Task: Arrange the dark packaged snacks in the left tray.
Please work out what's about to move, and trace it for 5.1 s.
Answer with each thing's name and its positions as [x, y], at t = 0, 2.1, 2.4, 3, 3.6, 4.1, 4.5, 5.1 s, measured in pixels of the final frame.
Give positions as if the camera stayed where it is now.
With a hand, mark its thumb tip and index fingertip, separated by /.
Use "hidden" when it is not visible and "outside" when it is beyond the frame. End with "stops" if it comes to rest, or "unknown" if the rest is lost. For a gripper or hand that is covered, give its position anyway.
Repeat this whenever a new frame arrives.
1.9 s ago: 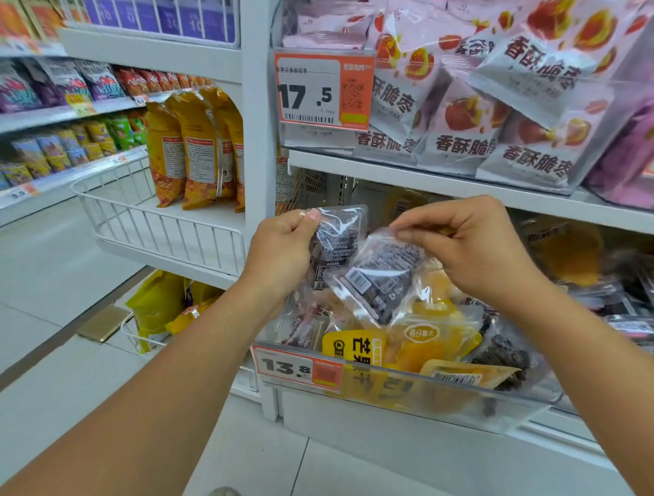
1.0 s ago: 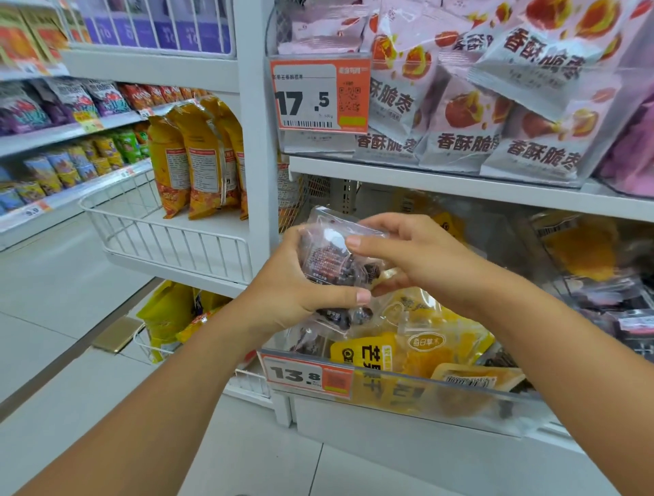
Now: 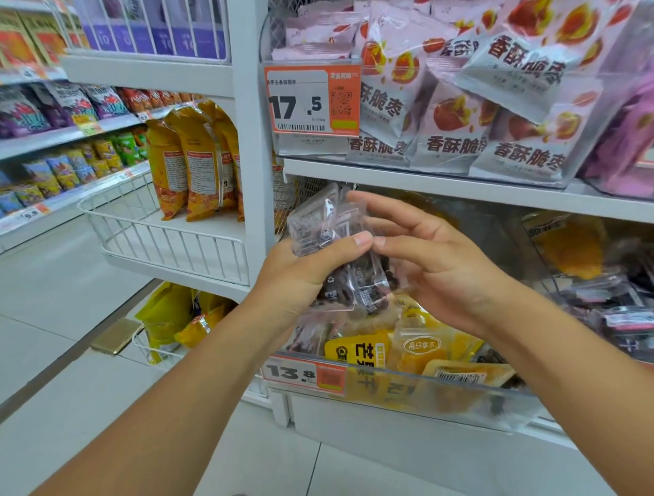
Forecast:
clear packet of dark dried fruit: [353, 268] hidden hidden hidden [318, 329] [304, 328] stops
bunch of dark snack packets with pink trim: hidden [366, 251] [375, 249] [366, 246] [330, 242] [317, 248] [327, 258] [319, 254]
left hand: [371, 247]/[352, 232] [308, 276]/[316, 284] unknown
right hand: [371, 247]/[348, 202] [356, 292]/[383, 221] [363, 289]/[387, 223] [353, 284]/[382, 219] [325, 270]/[339, 234] [320, 285]/[317, 239] [332, 272]/[329, 260] [355, 291]/[340, 271]

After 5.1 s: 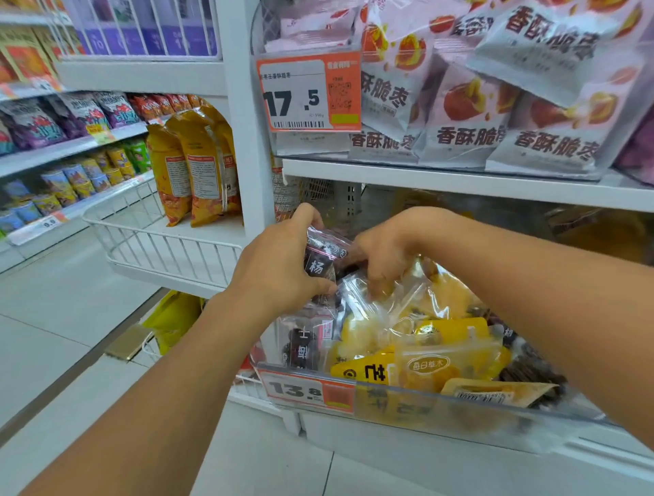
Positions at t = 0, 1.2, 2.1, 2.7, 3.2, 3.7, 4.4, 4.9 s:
bunch of dark snack packets with pink trim: [323, 260] [319, 263] [327, 269] [327, 272] [328, 260] [319, 256] [318, 267] [318, 274]
clear packet of dark dried fruit: hidden hidden hidden hidden hidden [328, 301] [333, 272] [343, 252]
left hand: [340, 288]/[320, 228] [325, 280]/[306, 249] [306, 283]/[314, 228] [302, 271]/[307, 233] [315, 281]/[304, 260] [304, 256]/[294, 240] [309, 234]/[312, 215] [318, 295]/[319, 253]
right hand: [363, 298]/[347, 276] [353, 257]/[355, 249] [358, 231]/[352, 239] [339, 251]/[349, 258] [338, 324]/[360, 313] [333, 321]/[351, 312] [324, 244]/[336, 236] [345, 237]/[352, 236]

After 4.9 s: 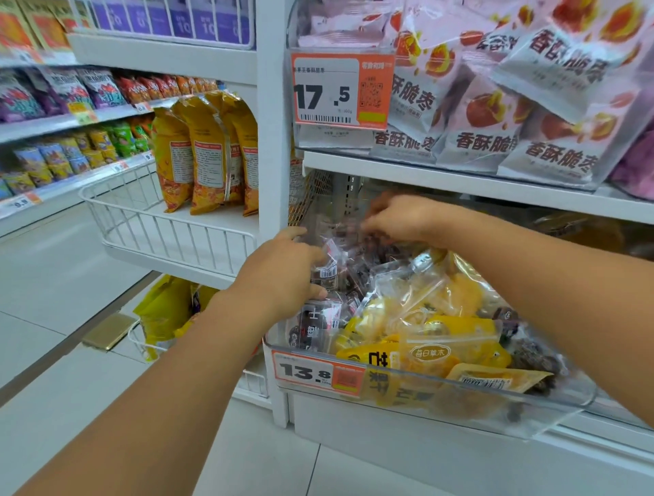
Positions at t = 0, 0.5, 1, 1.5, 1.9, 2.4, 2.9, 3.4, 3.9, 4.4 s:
bunch of dark snack packets with pink trim: [327, 266] [330, 266] [329, 276] [325, 276] [327, 277] [323, 273] [312, 262] [320, 260] [316, 262] hidden
clear packet of dark dried fruit: [353, 245] [343, 244] [326, 236] [335, 246] [323, 237] stops
dark snack packet with white lettering: hidden hidden hidden hidden hidden hidden hidden hidden [352, 245] [318, 271]
left hand: [328, 286]/[328, 245] [312, 278]/[323, 265] [315, 281]/[328, 260] [313, 282]/[323, 268] [306, 279]/[326, 264] [317, 289]/[316, 254] [310, 298]/[306, 277] [308, 291]/[305, 272] [310, 301]/[305, 272] [275, 258]/[295, 275]
right hand: [355, 231]/[361, 231] [357, 253]/[362, 253] [319, 251]/[343, 245] [340, 237]/[341, 233] [330, 256]/[332, 260] [336, 225]/[334, 220] [313, 288]/[330, 285] [354, 308]/[374, 307] [371, 228]/[386, 236] [340, 238]/[352, 247]

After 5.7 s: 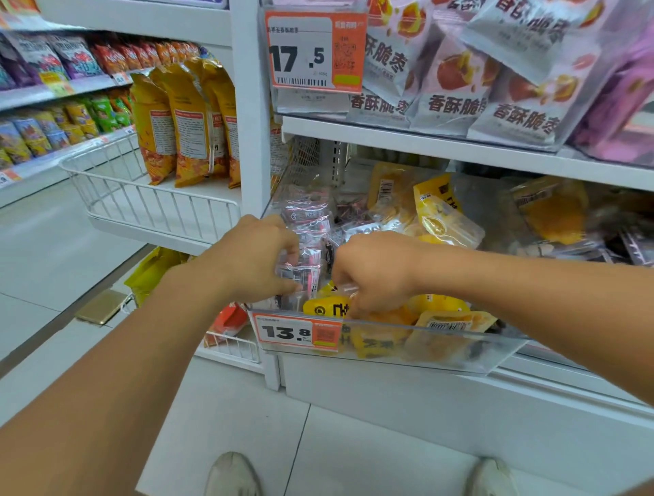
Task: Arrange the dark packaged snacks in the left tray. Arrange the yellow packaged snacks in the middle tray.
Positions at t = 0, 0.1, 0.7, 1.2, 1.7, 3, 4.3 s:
yellow dried mango packet: [353, 309] [355, 304] [402, 274] [434, 274] [535, 222] outside outside
yellow dried mango packet: [368, 340] [368, 340] [347, 307] [366, 288] [450, 218] [637, 247] [638, 234]
pale yellow snack packet with barcode: [452, 325] [452, 325] [452, 325] [452, 325] [452, 325] [623, 276] hidden
left hand: [304, 291]/[296, 263] [306, 288]/[295, 261] [373, 327]/[367, 287] [376, 300]/[383, 259] [463, 228]/[459, 195] outside/[582, 213] outside/[608, 224]
right hand: [347, 311]/[362, 291] [352, 300]/[363, 290] [415, 307]/[448, 298] [449, 256]/[446, 249] [584, 214]/[582, 197] outside outside

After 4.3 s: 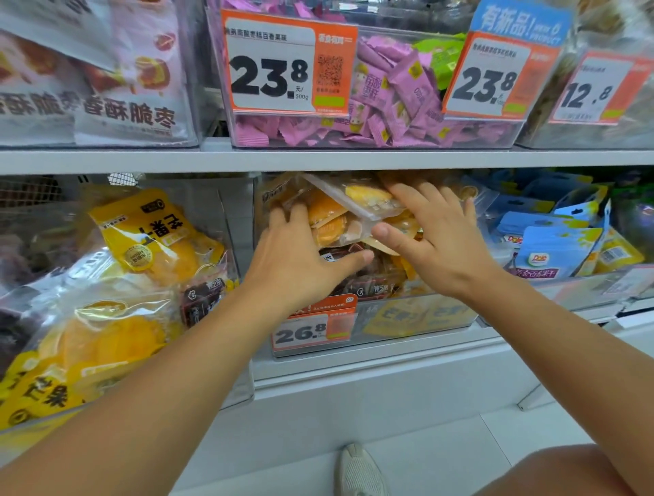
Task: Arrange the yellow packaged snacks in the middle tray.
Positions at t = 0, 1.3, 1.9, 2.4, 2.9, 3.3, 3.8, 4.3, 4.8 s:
pair of dark dried fruit packets: hidden hidden hidden hidden [8, 329] [8, 329] [8, 329] [2, 332] outside
left hand: [377, 256]/[317, 206] outside outside outside outside outside outside outside outside
right hand: [379, 218]/[387, 181] [18, 361]/[33, 311] [16, 423]/outside outside/[3, 300] outside outside [60, 313]/[69, 286] [20, 329]/[39, 308] outside

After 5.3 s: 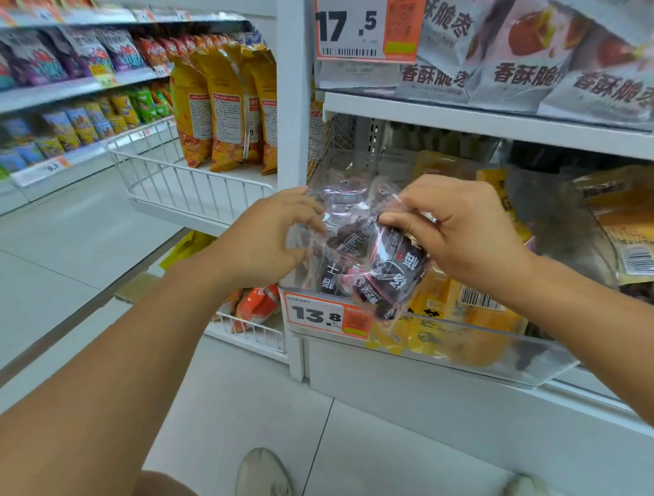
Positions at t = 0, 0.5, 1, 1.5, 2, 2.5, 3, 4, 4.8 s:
pair of dark dried fruit packets: [376, 256] [357, 242] [375, 258] [377, 245] [387, 229] [383, 262] [328, 268] [334, 272] [318, 275]
left hand: [309, 250]/[324, 230] [324, 257]/[316, 231] [316, 244]/[326, 230] [332, 269]/[322, 244] [321, 244]/[307, 241] [321, 242]/[315, 242] [314, 257]/[332, 232] [315, 252]/[328, 252] [307, 244]/[320, 245]
right hand: [387, 205]/[399, 217] [379, 209]/[398, 222] [381, 225]/[390, 240] [396, 204]/[399, 224] [414, 187]/[411, 207] [367, 221]/[387, 236] [309, 245]/[318, 237] [328, 275]/[326, 246] [309, 285]/[321, 291]

